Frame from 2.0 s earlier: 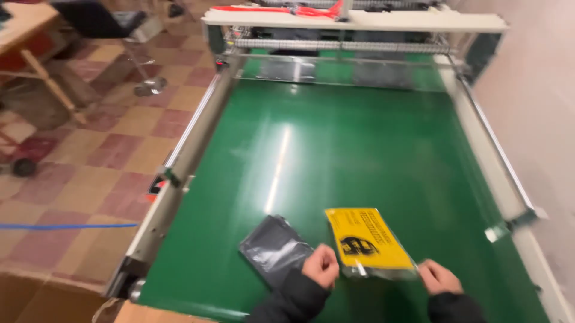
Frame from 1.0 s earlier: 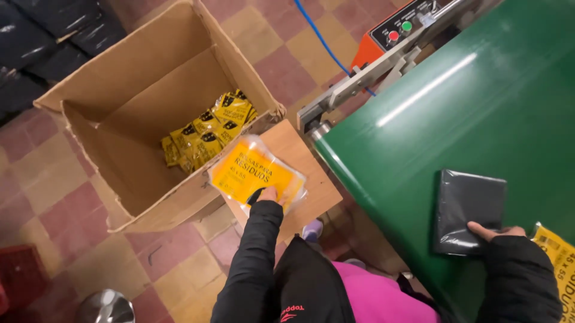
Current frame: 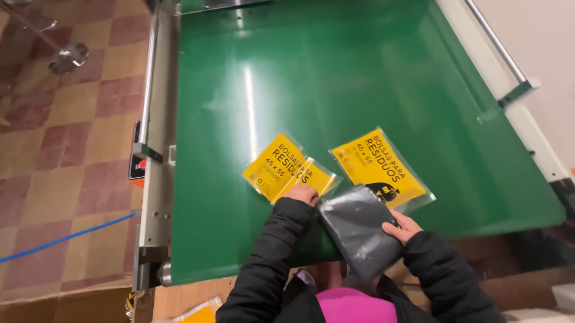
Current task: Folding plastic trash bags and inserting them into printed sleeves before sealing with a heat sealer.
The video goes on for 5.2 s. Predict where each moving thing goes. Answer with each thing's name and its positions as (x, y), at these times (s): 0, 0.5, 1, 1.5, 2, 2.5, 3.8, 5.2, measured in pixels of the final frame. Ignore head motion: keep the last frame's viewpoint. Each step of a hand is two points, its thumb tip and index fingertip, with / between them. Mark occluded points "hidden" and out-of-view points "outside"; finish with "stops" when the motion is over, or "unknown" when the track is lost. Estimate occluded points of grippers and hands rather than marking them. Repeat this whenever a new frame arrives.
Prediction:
yellow printed sleeve pack: (381, 170) (381, 170) (381, 170) (381, 170) (381, 170) (381, 170) (381, 170) outside
folded black trash bags: (361, 231) (332, 238) (321, 246) (302, 246) (298, 253) (288, 217) hidden hidden
yellow printed sleeve pack: (286, 170) (294, 169) (272, 182) (260, 197) (268, 199) (286, 213) (344, 166) outside
left hand: (317, 197)/(315, 196) (327, 197)/(322, 189) (314, 199)/(314, 196) (262, 243)/(257, 243) (257, 242)/(253, 240) (246, 233)/(243, 232) (371, 178)/(349, 148) (515, 297)/(521, 290)
right hand: (384, 226)/(378, 207) (339, 233)/(337, 214) (323, 235)/(310, 211) (301, 203)/(303, 202) (310, 221)/(311, 218) (314, 181)/(321, 194) (387, 184)/(389, 186) outside

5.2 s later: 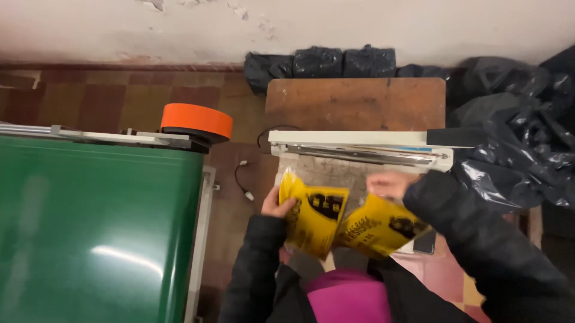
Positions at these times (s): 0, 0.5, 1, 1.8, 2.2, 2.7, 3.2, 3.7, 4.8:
yellow printed sleeve pack: (313, 215) (334, 192) (326, 197) (322, 194) (332, 188) (326, 181) (326, 175) (324, 175) (317, 176)
yellow printed sleeve pack: (382, 224) (389, 199) (383, 192) (385, 190) (387, 189) (387, 178) (385, 173) (385, 174) (383, 178)
white heat sealer arm: (368, 138) (368, 138) (368, 138) (368, 138) (368, 138) (368, 138) (368, 138) (368, 138) (349, 136)
left hand: (294, 199)/(292, 188) (314, 149)/(304, 150) (310, 158)/(310, 153) (299, 169)/(293, 168) (304, 152)/(301, 155) (296, 146)/(293, 149) (330, 161)/(316, 138) (359, 191)/(348, 159) (385, 211)/(383, 173)
right hand: (370, 191)/(375, 195) (384, 172)/(389, 153) (343, 170)/(345, 150) (375, 195)/(381, 175) (375, 201)/(384, 172) (382, 180)/(386, 152) (363, 200)/(361, 170) (365, 198)/(364, 170) (397, 127)/(405, 122)

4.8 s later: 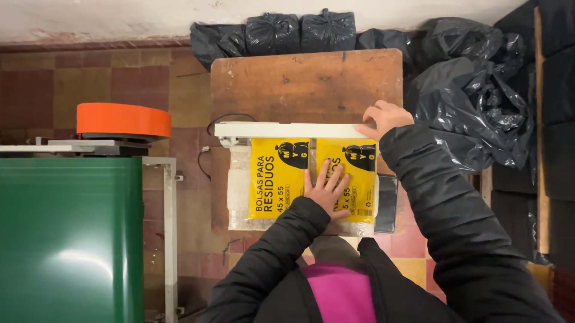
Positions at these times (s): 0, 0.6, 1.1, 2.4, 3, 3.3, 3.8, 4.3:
left hand: (348, 214)/(346, 175) (347, 213)/(344, 175) (332, 237)/(333, 210) (302, 222)/(290, 233) (303, 221)/(291, 231) (303, 221)/(292, 230) (291, 207)/(277, 202) (283, 189)/(244, 171)
right hand: (358, 127)/(368, 121) (356, 131)/(364, 126) (354, 133)/(361, 127) (354, 134)/(360, 130) (353, 134)/(360, 131) (353, 134)/(360, 131) (354, 134)/(361, 130) (356, 131)/(362, 126)

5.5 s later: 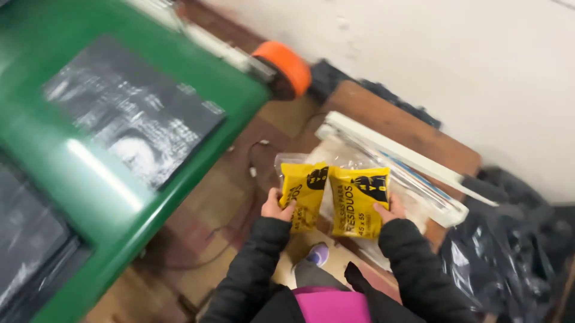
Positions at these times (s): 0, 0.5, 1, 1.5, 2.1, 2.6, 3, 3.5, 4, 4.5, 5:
yellow printed sleeve pack: (303, 193) outside outside outside outside hidden hidden hidden hidden hidden hidden
yellow printed sleeve pack: (359, 201) (230, 245) outside outside outside hidden hidden hidden hidden hidden hidden
stack of black trash bags: (31, 242) (31, 242) (31, 242) (31, 242) (31, 242) (31, 242) (32, 268) (60, 293) (110, 286) (85, 272) (81, 281)
left hand: (294, 201)/(283, 194) outside outside outside outside outside outside outside outside outside outside
right hand: (374, 203)/(378, 193) (242, 234)/(231, 221) outside outside (120, 294)/(122, 288) (114, 231)/(132, 224) (126, 249)/(142, 253) (143, 287)/(163, 292) (212, 261)/(227, 256) (29, 231)/(38, 198) (28, 244)/(16, 232)

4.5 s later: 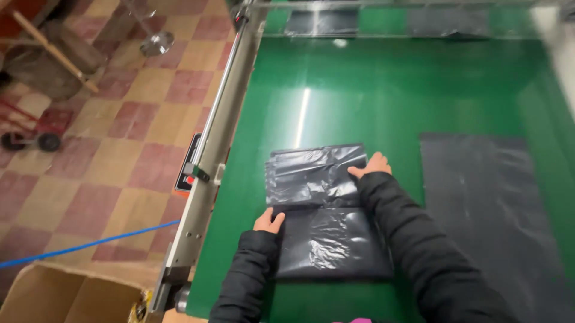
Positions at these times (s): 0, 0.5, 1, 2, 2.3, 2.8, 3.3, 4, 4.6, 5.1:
stack of black trash bags: (323, 212) (324, 217) (325, 236) (327, 234) (320, 258) (292, 254) stops
stack of black trash bags: (494, 215) (494, 215) (494, 215) (494, 215) (494, 215) (434, 212) (526, 204) (430, 179) (458, 188) (474, 198)
left hand: (283, 213)/(276, 208) (279, 216)/(269, 223) (264, 207)/(260, 206) (318, 268)/(315, 267) (299, 256)/(294, 255) (394, 294)/(390, 267) (424, 287)/(424, 281) (370, 202)/(367, 200) (377, 201)/(368, 205) (397, 197)/(390, 193)
right hand: (348, 168)/(371, 158) (356, 180)/(358, 167) (399, 242)/(382, 238) (330, 283)/(324, 268) (346, 272)/(344, 271) (481, 270)/(511, 272) (519, 271)/(516, 253) (428, 165)/(455, 154) (470, 179)/(473, 172) (485, 233)/(476, 227)

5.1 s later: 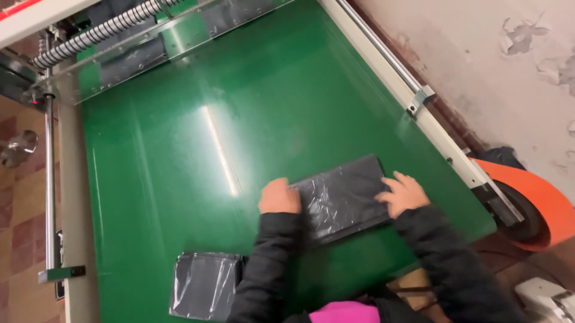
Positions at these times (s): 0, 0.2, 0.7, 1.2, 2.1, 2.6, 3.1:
stack of black trash bags: (341, 199) (349, 208) (353, 185) (338, 207) (308, 260) (348, 233) (345, 273)
yellow printed sleeve: hidden hidden hidden hidden outside outside (224, 262)
left hand: (294, 188)/(286, 186) (342, 209)/(336, 185) (323, 219)/(319, 205) (303, 185)/(320, 199) (240, 313)/(242, 309) outside (287, 266)/(283, 262)
right hand: (387, 200)/(377, 196) (323, 193)/(319, 179) (343, 220)/(337, 191) (367, 229)/(364, 224) (365, 221)/(371, 216) (388, 202)/(393, 199) (387, 248)/(387, 239)

